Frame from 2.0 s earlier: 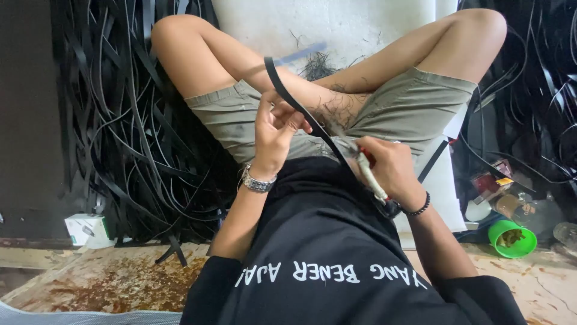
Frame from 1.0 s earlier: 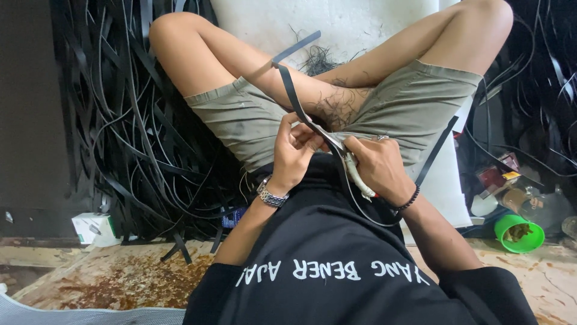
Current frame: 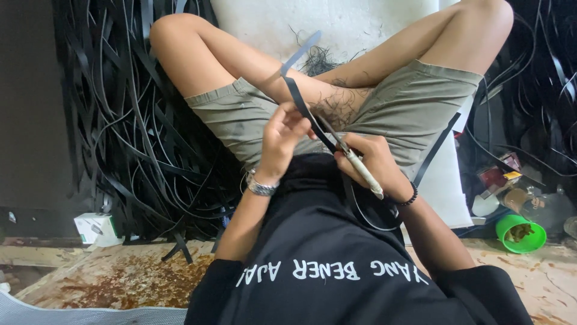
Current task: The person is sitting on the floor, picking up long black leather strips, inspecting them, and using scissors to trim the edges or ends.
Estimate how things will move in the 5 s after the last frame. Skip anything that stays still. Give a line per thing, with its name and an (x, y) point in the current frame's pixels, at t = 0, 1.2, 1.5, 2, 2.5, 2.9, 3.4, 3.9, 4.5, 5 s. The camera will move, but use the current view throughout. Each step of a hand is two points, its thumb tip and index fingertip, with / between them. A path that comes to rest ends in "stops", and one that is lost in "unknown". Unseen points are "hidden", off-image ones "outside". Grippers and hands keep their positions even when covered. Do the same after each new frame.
scissors with red and white handles: (352, 157) (353, 162) (351, 162) (348, 160) (354, 155) (364, 151) (351, 160) (349, 159) (348, 157) (354, 153)
long black leather strip: (341, 162) (345, 173) (346, 178) (344, 183) (349, 190) (354, 194) (343, 206) (340, 213) (333, 219) (336, 225)
left hand: (308, 121)/(305, 107) (319, 131)/(300, 107) (321, 133)/(302, 108) (327, 139)/(310, 112) (312, 123)/(304, 99) (296, 113)/(271, 79) (309, 122)/(288, 95) (317, 132)/(298, 101) (330, 140)/(311, 104) (322, 133)/(309, 98)
right hand: (335, 156)/(341, 157) (352, 155)/(355, 151) (352, 152)/(356, 154) (347, 154)/(353, 154) (336, 153)/(343, 153) (355, 149)/(357, 142) (348, 153)/(351, 149) (353, 141)/(349, 148) (351, 141)/(351, 148) (333, 149)/(342, 151)

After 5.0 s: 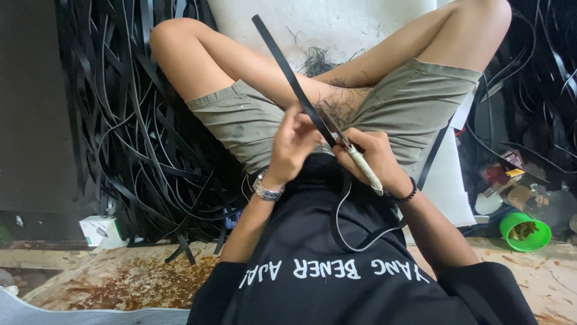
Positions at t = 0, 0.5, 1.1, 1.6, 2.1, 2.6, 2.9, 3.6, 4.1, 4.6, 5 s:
scissors with red and white handles: (353, 153) (383, 135) (348, 160) (348, 158) (348, 158) (346, 156) (359, 146) (359, 150) (345, 157) (346, 154) (348, 152)
long black leather strip: (336, 226) (340, 225) (330, 238) (326, 244) (324, 249) (321, 257) (318, 259) (316, 264) (311, 271) stops
left hand: (321, 134)/(308, 100) (284, 111)/(260, 78) (302, 120)/(277, 93) (311, 127)/(288, 98) (314, 132)/(294, 102) (322, 137)/(303, 105) (325, 143)/(311, 111) (299, 118)/(288, 97) (315, 128)/(303, 105) (323, 137)/(314, 113) (321, 133)/(316, 116)
right hand: (332, 150)/(341, 151) (372, 126)/(373, 123) (330, 156)/(343, 146) (345, 149)/(351, 150) (349, 144)/(349, 147) (348, 145)/(350, 150) (340, 144)/(347, 149) (350, 145)/(356, 140) (337, 152)/(345, 148) (344, 144)/(347, 149) (331, 149)/(343, 155)

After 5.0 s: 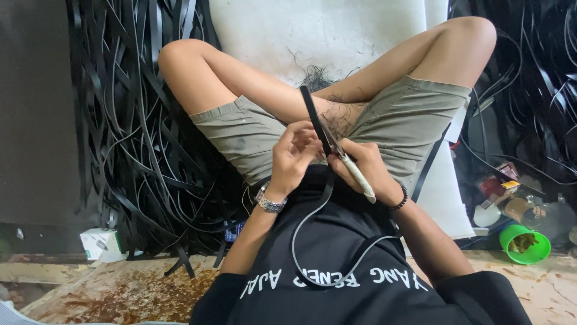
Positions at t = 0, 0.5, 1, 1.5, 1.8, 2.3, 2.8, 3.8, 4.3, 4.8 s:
scissors with red and white handles: (346, 161) (355, 159) (344, 168) (343, 167) (345, 166) (342, 164) (340, 162) (401, 117) (402, 98) (402, 98)
long black leather strip: (310, 283) (308, 278) (305, 279) (303, 278) (303, 279) (302, 280) (302, 274) (300, 262) (297, 227) (272, 164)
left hand: (320, 142)/(315, 126) (299, 132)/(295, 120) (301, 132)/(294, 122) (308, 139)/(297, 118) (312, 143)/(302, 119) (316, 147)/(306, 119) (322, 154)/(316, 125) (304, 116)/(308, 89) (311, 84)/(314, 75) (289, 61)/(297, 43)
right hand: (330, 158)/(341, 164) (342, 148)/(350, 149) (337, 159)/(344, 158) (337, 160)/(346, 159) (339, 159)/(345, 154) (343, 155)/(346, 158) (345, 151)/(344, 156) (401, 116)/(417, 103) (359, 151)/(348, 142) (293, 85)/(290, 96)

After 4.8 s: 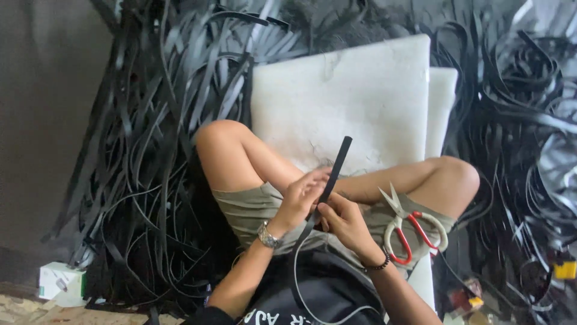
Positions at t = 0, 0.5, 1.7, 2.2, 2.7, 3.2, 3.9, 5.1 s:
long black leather strip: (296, 275) (241, 237) (132, 157) hidden hidden hidden hidden hidden
long black leather strip: hidden hidden hidden hidden hidden hidden (438, 129) (458, 130)
left hand: (323, 186)/(330, 171) (245, 200)/(252, 213) (151, 196)/(145, 184) (260, 144)/(257, 136) (281, 138)/(275, 136) (369, 142)/(376, 139) (429, 131)/(436, 122) (456, 149)/(462, 150)
right hand: (321, 204)/(316, 210) (255, 162)/(248, 164) (227, 92)/(224, 86) (431, 187)/(442, 184) (411, 164)/(414, 162) (427, 148)/(431, 152) (437, 148)/(436, 138) (448, 156)/(440, 157)

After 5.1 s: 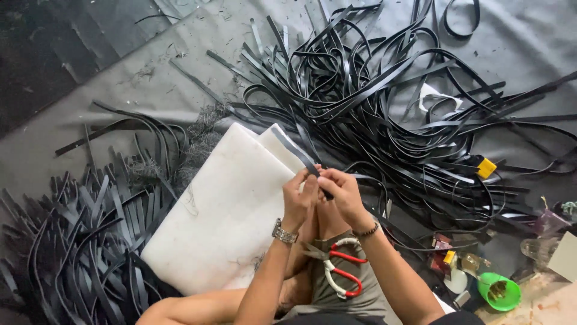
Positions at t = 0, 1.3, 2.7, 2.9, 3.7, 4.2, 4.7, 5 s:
scissors with red and white handles: (335, 264) (335, 264) (335, 264) (335, 264) (331, 260) (322, 289) outside outside
long black leather strip: (307, 161) (275, 235) (210, 244) (210, 245) (207, 244) (207, 240) (203, 242) (208, 240)
left hand: (314, 177)/(322, 170) (296, 304)/(292, 293) (225, 296)/(224, 278) (224, 294)/(223, 277) (243, 318)/(219, 293) (249, 309)/(213, 287) (249, 310)/(208, 291) (258, 312)/(219, 290)
right hand: (321, 179)/(317, 183) (259, 187)/(247, 183) outside/(260, 323) outside (338, 274)/(335, 248) (326, 310)/(315, 280) outside/(281, 305) outside/(285, 310)

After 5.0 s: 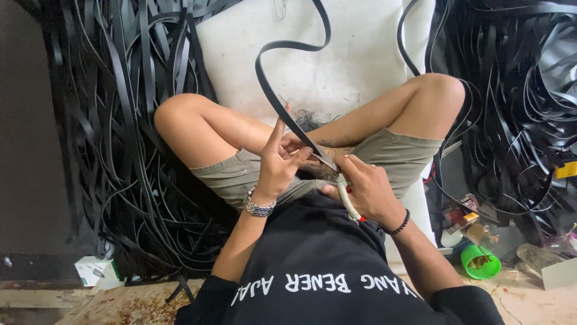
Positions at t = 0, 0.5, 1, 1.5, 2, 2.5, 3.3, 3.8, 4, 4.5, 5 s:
scissors with red and white handles: (342, 184) (345, 207) (344, 226) (342, 234) (367, 233) (353, 237) (347, 239) (347, 234) (345, 236) (360, 232) (365, 232)
long black leather strip: (305, 47) (309, 61) (308, 85) (300, 94) (305, 98) (303, 101) (297, 102) (299, 103) (308, 107) (308, 115) (299, 118)
left hand: (309, 150)/(284, 107) (312, 173)/(288, 131) (319, 200)/(300, 158) (315, 208)/(295, 168) (321, 217)/(301, 176) (312, 202)/(291, 160) (308, 204)/(277, 166) (308, 205)/(279, 166) (318, 212)/(291, 172) (322, 216)/(308, 183) (304, 201)/(298, 177)
right hand: (323, 189)/(334, 164) (328, 203)/(342, 194) (334, 220)/(340, 210) (335, 227)/(343, 226) (353, 228)/(349, 228) (338, 233)/(340, 230) (337, 233)/(339, 222) (341, 228)/(345, 223) (338, 229)/(344, 223) (346, 226)/(348, 230) (349, 231)/(353, 241)

